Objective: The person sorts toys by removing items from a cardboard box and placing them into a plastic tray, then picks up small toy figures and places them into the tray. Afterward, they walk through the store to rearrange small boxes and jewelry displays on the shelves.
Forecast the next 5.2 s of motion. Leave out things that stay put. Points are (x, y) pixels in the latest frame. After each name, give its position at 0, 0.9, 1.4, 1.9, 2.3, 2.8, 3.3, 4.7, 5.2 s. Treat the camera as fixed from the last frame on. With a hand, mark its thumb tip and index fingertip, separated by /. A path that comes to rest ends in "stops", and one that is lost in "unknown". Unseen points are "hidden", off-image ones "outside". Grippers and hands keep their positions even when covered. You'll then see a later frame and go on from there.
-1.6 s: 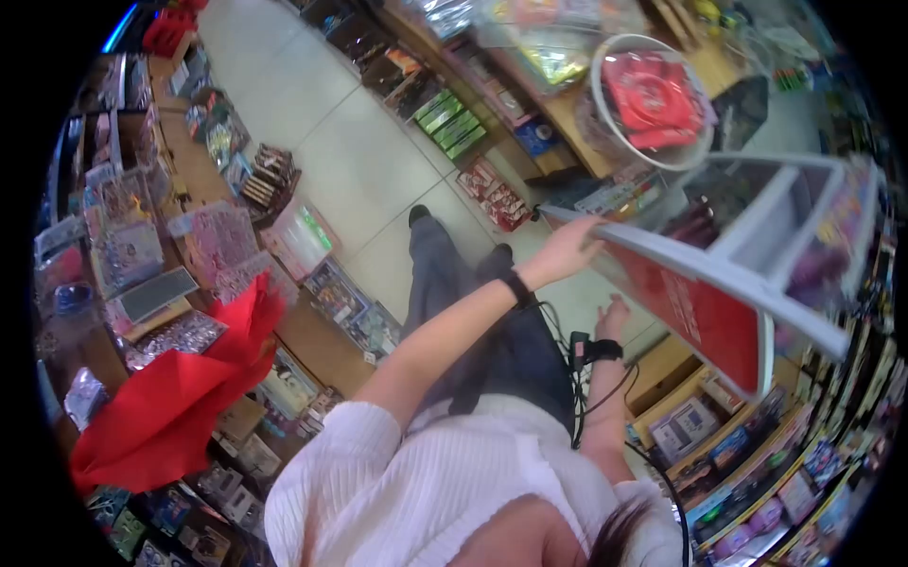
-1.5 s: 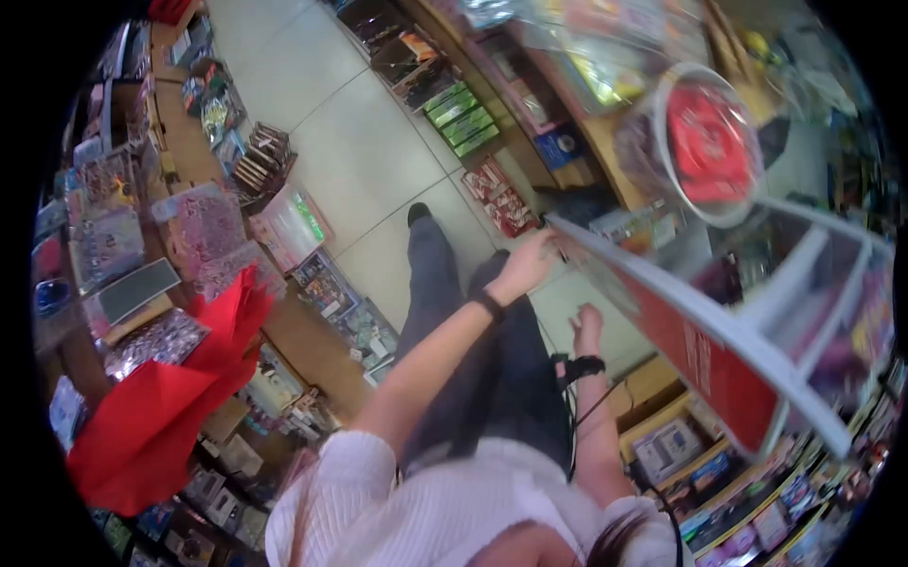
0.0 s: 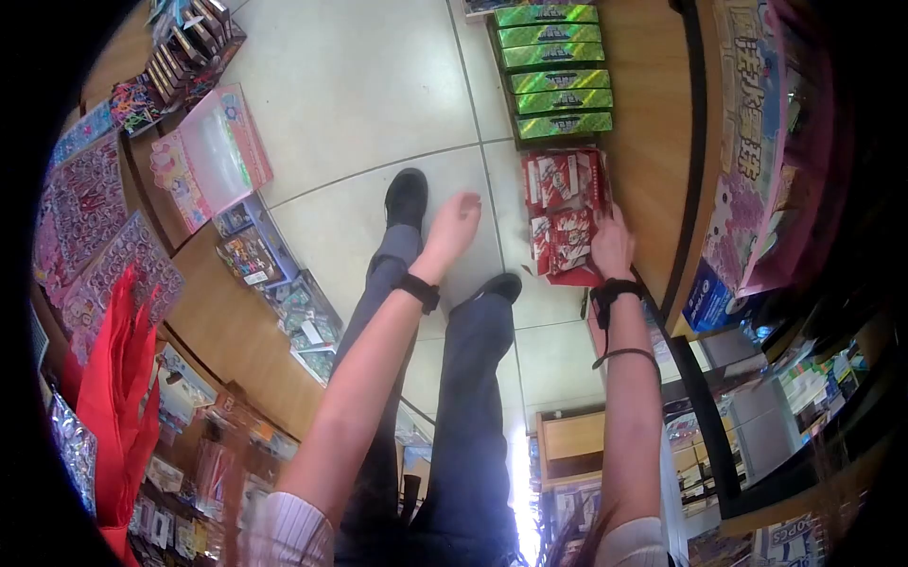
red display box of packets: (565, 215) (565, 243) (585, 236) (570, 214) (562, 190) hidden hidden (593, 151) (593, 151)
left hand: (475, 206)/(475, 195) (530, 229)/(527, 208) (593, 248)/(588, 224) (549, 205)/(542, 184) (501, 172)/(489, 147) outside unknown
right hand: (601, 219)/(604, 207) (584, 279)/(591, 266) (605, 261)/(609, 246) (603, 254)/(602, 254) (573, 259)/(582, 253) (496, 29)/(507, 35) outside outside outside

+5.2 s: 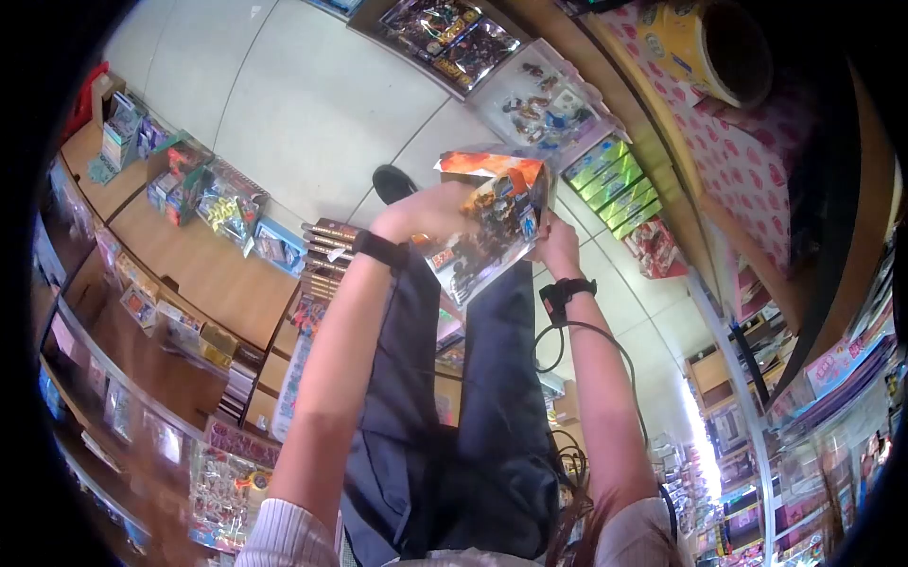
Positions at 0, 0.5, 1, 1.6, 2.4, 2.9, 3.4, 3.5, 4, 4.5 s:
cardboard toy box with orange printed lid: (490, 215) (477, 208) (464, 174) (445, 217) (435, 204) (459, 198) (430, 143) (423, 120) (392, 46) (393, 32)
left hand: (477, 225)/(470, 204) (438, 186)/(454, 166) (357, 136)/(364, 123) (402, 162)/(373, 94) (334, 120)/(356, 83) (412, 181)/(353, 133) (369, 179)/(365, 168) (361, 159)/(362, 150) (336, 67)/(333, 58) (344, 45)/(338, 37)
right hand: (542, 228)/(543, 211) (539, 218)/(540, 191) (536, 212)/(528, 191) (507, 234)/(496, 223) (515, 221)/(508, 214) (523, 218)/(515, 203) (495, 155)/(492, 137) (499, 128)/(494, 117) (571, 105)/(571, 87) (579, 113)/(578, 102)

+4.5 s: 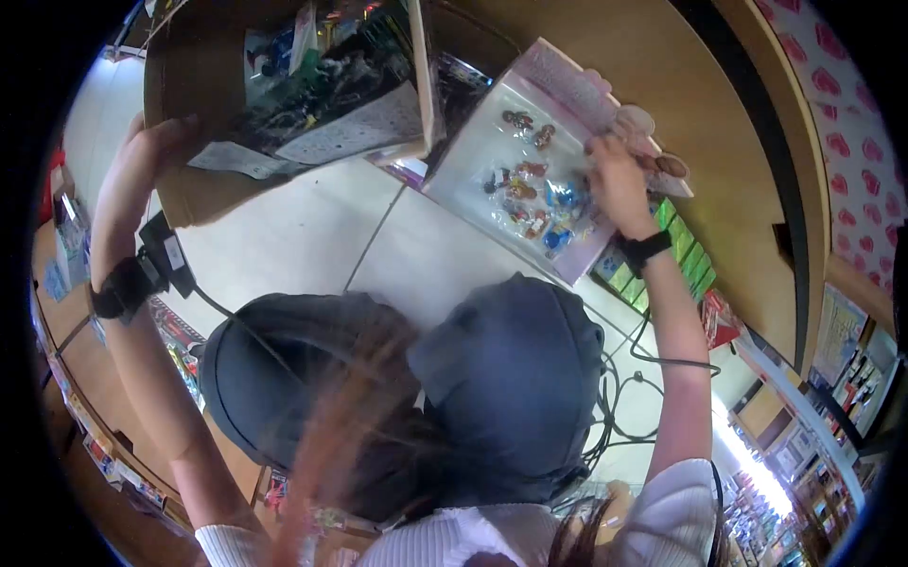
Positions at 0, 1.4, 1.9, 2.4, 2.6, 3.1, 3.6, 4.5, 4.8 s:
cardboard toy box with orange printed lid: (295, 96) (292, 105) (296, 113) (291, 112) (291, 109) (293, 104) (291, 100) (413, 169) (553, 216)
pink display tray: (546, 163) (546, 163) (546, 163) (546, 163) (546, 163) (546, 163) (546, 163) (627, 176) (619, 186)
bunch of small wrapped toy figures: (536, 203) (581, 221) (576, 227) (576, 227) (576, 227) (576, 227) (576, 227) hidden hidden
small wrapped brown toy figures: (528, 129) (528, 129) (528, 129) (528, 129) (528, 129) (495, 139) (502, 146) hidden hidden
left hand: (180, 113)/(183, 104) (163, 127)/(185, 123) (168, 125)/(192, 121) (163, 127)/(187, 123) (167, 124)/(186, 120) (161, 126)/(184, 117) (160, 130)/(187, 113) (228, 224)/(229, 180) (438, 196)/(460, 167)
right hand: (601, 165)/(595, 146) (540, 218)/(540, 214) (521, 219)/(509, 210) (494, 208)/(495, 203) (463, 230)/(460, 220) (480, 152)/(498, 127) (497, 151)/(515, 130) (565, 233)/(575, 215) (570, 244)/(587, 217)

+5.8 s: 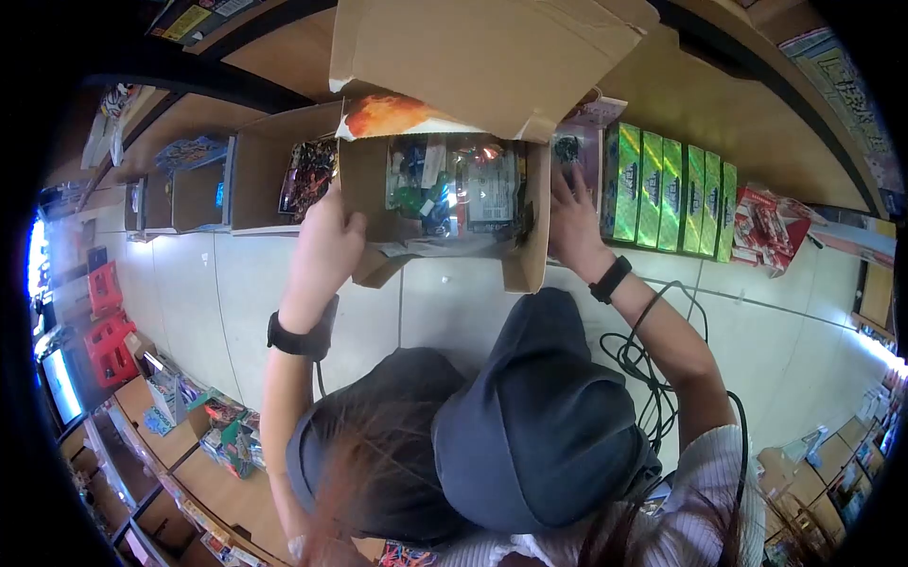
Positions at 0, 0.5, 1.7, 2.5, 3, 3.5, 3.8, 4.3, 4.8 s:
cardboard toy box with orange printed lid: (447, 184) (410, 191) (413, 225) (423, 213) (423, 208) (434, 195) (454, 189) (445, 184) (472, 188)
pink display tray: (579, 159) (562, 167) (558, 167) (565, 168) (566, 167) (573, 160) (587, 149) (577, 153) (577, 140)
small white box: hidden hidden (569, 175) (571, 171) (572, 171) (589, 177) (584, 177) (576, 176) (576, 176)
left hand: (350, 212)/(355, 173) (319, 237)/(323, 199) (323, 257)/(330, 238) (337, 254)/(346, 230) (345, 247)/(353, 224) (350, 223)/(362, 196) (364, 216)/(375, 185) (358, 207)/(351, 169) (396, 215)/(386, 178)
right hand: (544, 217)/(545, 207) (515, 175)/(514, 149) (520, 212)/(507, 186) (527, 214)/(521, 190) (532, 214)/(518, 193) (549, 224)/(527, 198) (544, 222)/(532, 199) (555, 220)/(543, 212) (562, 222)/(550, 207)

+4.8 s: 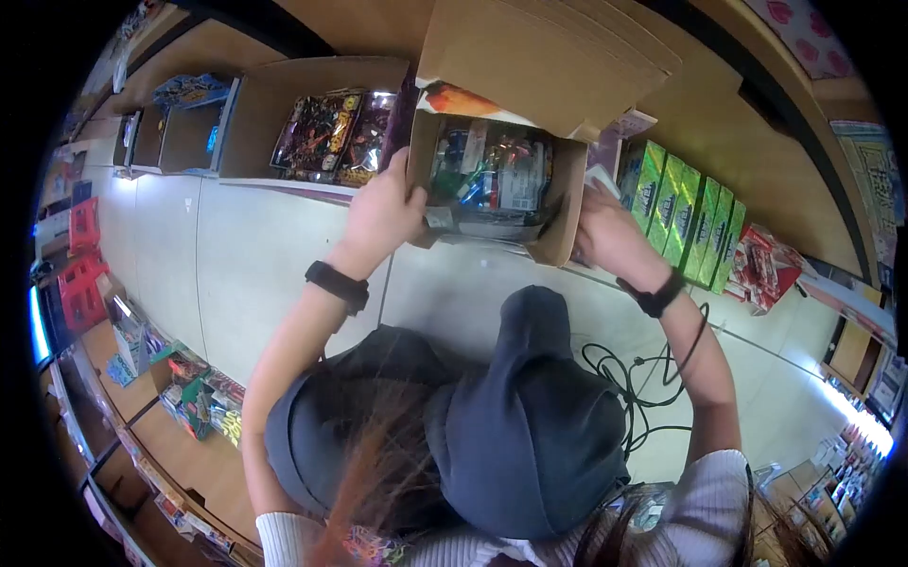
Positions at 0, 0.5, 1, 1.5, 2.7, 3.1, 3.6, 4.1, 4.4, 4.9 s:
cardboard toy box with orange printed lid: (497, 173) (493, 164) (465, 163) stops
large open cardboard box with purple front: (315, 128) (315, 128) (293, 148) (317, 144) (253, 168) stops
dark foil toy packet: (315, 133) (315, 133) (315, 133) (315, 133) (315, 133) (324, 129) (175, 142) (126, 179) (132, 181) (228, 180)
left hand: (414, 185)/(410, 145) (421, 152)/(403, 133) (277, 171)/(228, 181) (311, 172)/(286, 187) (140, 146)/(149, 123) (173, 139)/(177, 121) (190, 150)/(194, 149) (170, 151)/(173, 145) (176, 138)/(179, 128) (162, 163)/(170, 150)
right hand: (579, 225)/(569, 208) (508, 295)/(498, 253) (508, 277)/(500, 236) (491, 284)/(481, 252) (275, 93)/(283, 93) (343, 114)/(358, 116) (207, 96)/(214, 85) (206, 81)/(225, 58) (231, 61)/(236, 53) (307, 112)/(308, 105)

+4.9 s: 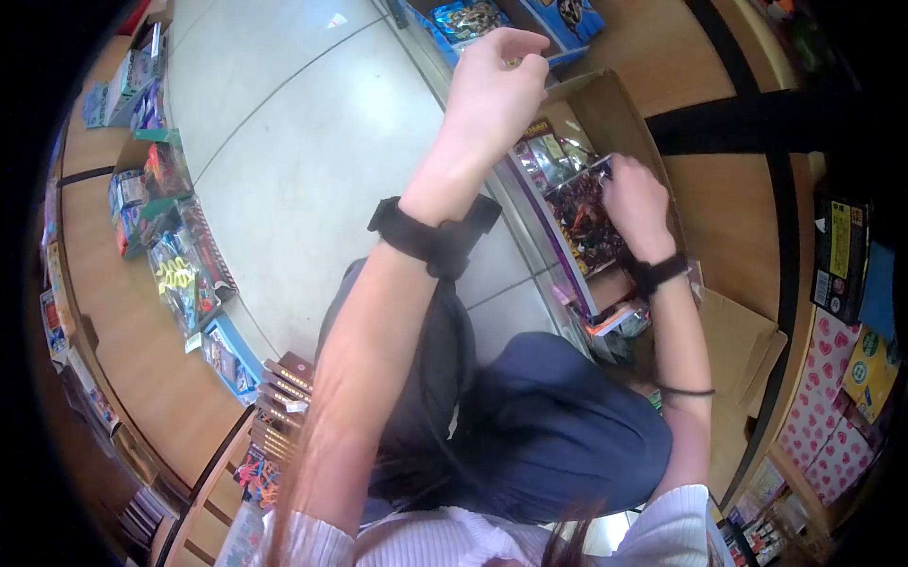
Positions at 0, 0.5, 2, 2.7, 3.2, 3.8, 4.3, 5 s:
dark foil toy packet: (550, 156) (546, 147) (624, 115) (601, 153) (562, 183) (567, 196) (579, 175) (579, 175)
left hand: (541, 55)/(545, 45) (520, 53)/(525, 36) (559, 70)/(539, 55) (540, 73)/(526, 46) (542, 79)/(531, 61) (555, 80)/(549, 61) (707, 370)/(722, 292) unknown
right hand: (613, 178)/(616, 171) (525, 150)/(551, 126) (701, 91)/(655, 59) (635, 144)/(635, 115) (585, 160)/(595, 140) (583, 186)/(573, 171) (632, 337)/(624, 304) (413, 534)/(433, 375)

